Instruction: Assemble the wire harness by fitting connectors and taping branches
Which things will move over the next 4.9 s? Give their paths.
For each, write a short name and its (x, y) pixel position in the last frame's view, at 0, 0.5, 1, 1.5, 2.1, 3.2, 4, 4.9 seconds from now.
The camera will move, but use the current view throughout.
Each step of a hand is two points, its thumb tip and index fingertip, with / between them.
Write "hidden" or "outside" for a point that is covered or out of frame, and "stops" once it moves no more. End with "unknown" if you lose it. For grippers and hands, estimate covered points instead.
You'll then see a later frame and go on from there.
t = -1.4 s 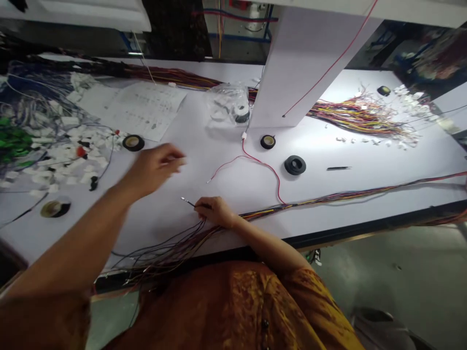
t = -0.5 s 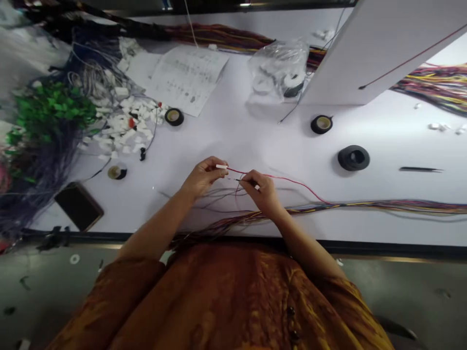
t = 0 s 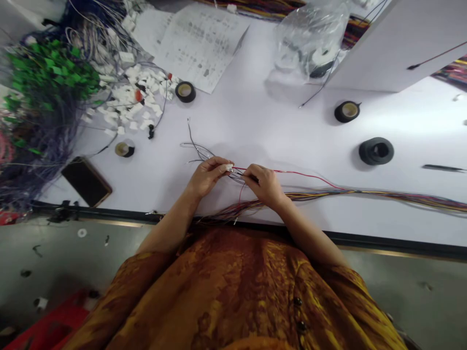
multicolored wire harness: (310, 195) (311, 194) (313, 193) (318, 195) (327, 198) (317, 191) (317, 193) (316, 197)
black tape roll with tan core: (347, 112) (347, 112) (347, 112) (347, 112) (347, 112) (317, 116) (255, 163) (248, 180)
left hand: (229, 167)/(227, 164) (233, 170)/(233, 166) (246, 174)/(242, 156) (204, 179)/(212, 177) (245, 159)/(238, 162) (235, 157)/(235, 155) (238, 159)/(237, 157) (242, 158)/(238, 159)
right hand: (243, 177)/(246, 182) (246, 177)/(248, 183) (250, 168)/(254, 172) (257, 154)/(260, 157) (239, 171)/(241, 176) (329, 113)/(331, 112) (255, 154)/(251, 154) (250, 198)/(246, 183)

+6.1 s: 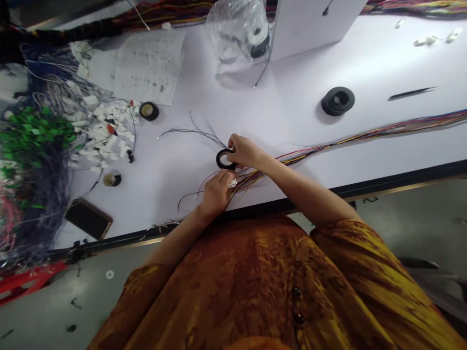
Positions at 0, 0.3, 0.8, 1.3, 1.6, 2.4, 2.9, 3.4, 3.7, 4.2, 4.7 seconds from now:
multicolored wire harness: (303, 156) (304, 157) (303, 159) (290, 173) (284, 169) (307, 157) (283, 162) (275, 156) (278, 156) (279, 157) (272, 158)
black tape roll with tan core: (226, 159) (244, 153) (235, 157) (229, 161) (225, 163) (253, 159) (278, 127) (285, 122) stops
left hand: (235, 183)/(240, 179) (224, 167)/(226, 167) (239, 147)/(237, 155) (243, 179)/(251, 175) (240, 181)/(246, 180) (246, 159)/(246, 160) (237, 154)/(228, 155) (211, 162)/(211, 163) (215, 150)/(216, 158) (199, 135)/(201, 139) (189, 138)/(189, 142)
right hand: (228, 160)/(229, 149) (252, 153)/(249, 141) (239, 184)/(238, 164) unknown

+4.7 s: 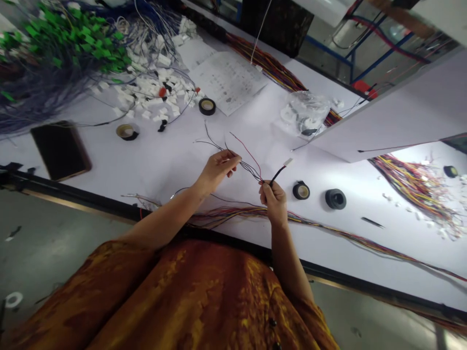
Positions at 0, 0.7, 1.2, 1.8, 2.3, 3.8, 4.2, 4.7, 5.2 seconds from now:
left hand: (240, 159)/(237, 160) (223, 155)/(225, 170) (217, 155)/(214, 168) (218, 162)/(225, 166) (261, 177)/(255, 179) (222, 148)/(225, 158) (241, 169)/(244, 178) (252, 162)/(248, 175) (250, 161)/(247, 172)
right hand: (265, 183)/(260, 185) (266, 178)/(263, 179) (250, 182)/(250, 184) (275, 167)/(272, 176) (275, 169)/(270, 177) (285, 169)/(274, 179) (283, 171)/(271, 180) (276, 171)/(268, 179) (265, 171)/(262, 177)

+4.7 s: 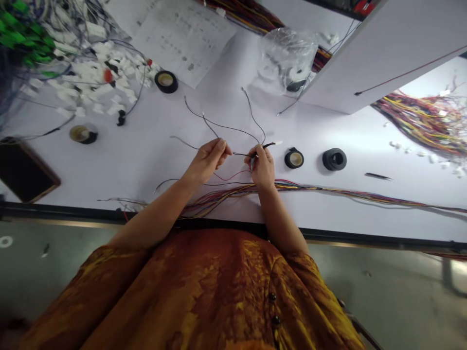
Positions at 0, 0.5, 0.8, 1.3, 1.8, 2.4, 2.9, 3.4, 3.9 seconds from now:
left hand: (224, 137)/(225, 154) (221, 136)/(222, 151) (232, 143)/(227, 157) (218, 140)/(216, 156) (212, 131)/(214, 143) (223, 133)/(225, 135) (230, 146)/(229, 154) (227, 141)/(231, 141) (197, 128)/(207, 138)
right hand: (258, 142)/(252, 153) (244, 145)/(245, 153) (239, 146)/(251, 152) (260, 138)/(268, 147) (245, 131)/(252, 132) (229, 154)/(229, 154) (247, 140)/(246, 149) (232, 150)/(233, 155) (253, 140)/(255, 146)

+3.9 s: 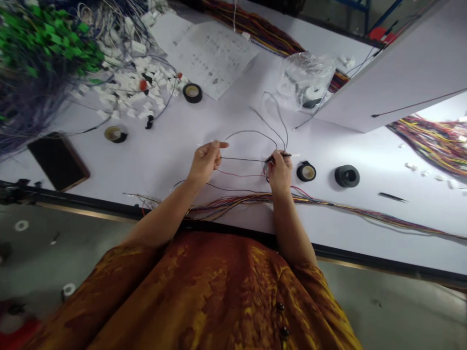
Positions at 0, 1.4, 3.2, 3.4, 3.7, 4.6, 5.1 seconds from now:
multicolored wire harness: (299, 199) (262, 175) (277, 176) (279, 179) (280, 179) (277, 175) (276, 175)
small white plastic connector: hidden hidden hidden (126, 54) (110, 44) (196, 137) (198, 139)
left hand: (219, 137)/(227, 146) (114, 114)/(116, 108) (138, 62)/(134, 52) (131, 58)/(126, 51) (111, 50)/(102, 40) (195, 137)/(193, 134) (196, 140)/(195, 137)
right hand: (269, 151)/(270, 157) (207, 143)/(208, 146) (213, 138)/(216, 143) (213, 138)/(216, 143) (212, 139)/(215, 144) (210, 140)/(215, 148) (209, 143)/(213, 150)

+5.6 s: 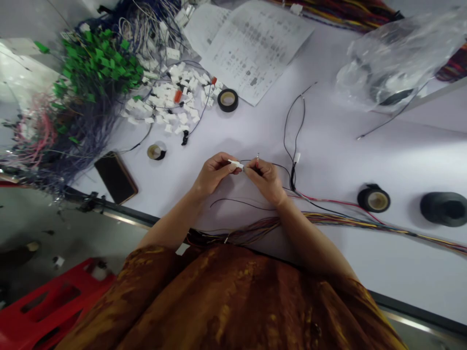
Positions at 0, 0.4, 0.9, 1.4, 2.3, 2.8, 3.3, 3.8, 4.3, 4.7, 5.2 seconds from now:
multicolored wire harness: (336, 219) (337, 219) (338, 220) (335, 220) (335, 219) (335, 219) (327, 220) (342, 228) (323, 233) (318, 240) (317, 238)
small white plastic connector: (236, 164) (235, 164) (235, 165) (233, 164) (237, 169) (239, 171) (226, 165) (246, 137) (265, 142) stops
left hand: (237, 166)/(235, 162) (235, 163)/(235, 159) (234, 159)/(234, 162) (233, 157)/(232, 162) (238, 161)/(236, 165) (240, 163)/(239, 167) (229, 154)/(228, 164) (232, 163)/(224, 155) (223, 237)/(225, 234) (215, 210)/(216, 204) (222, 218)/(224, 218)
right hand: (246, 168)/(248, 175) (248, 164)/(247, 174) (251, 162)/(250, 167) (246, 171)/(248, 179) (245, 171)/(248, 180) (245, 171)/(248, 181) (246, 176)/(244, 180) (287, 156)/(280, 153) (338, 231)/(334, 227) (331, 240)/(326, 232) (330, 241)/(325, 234)

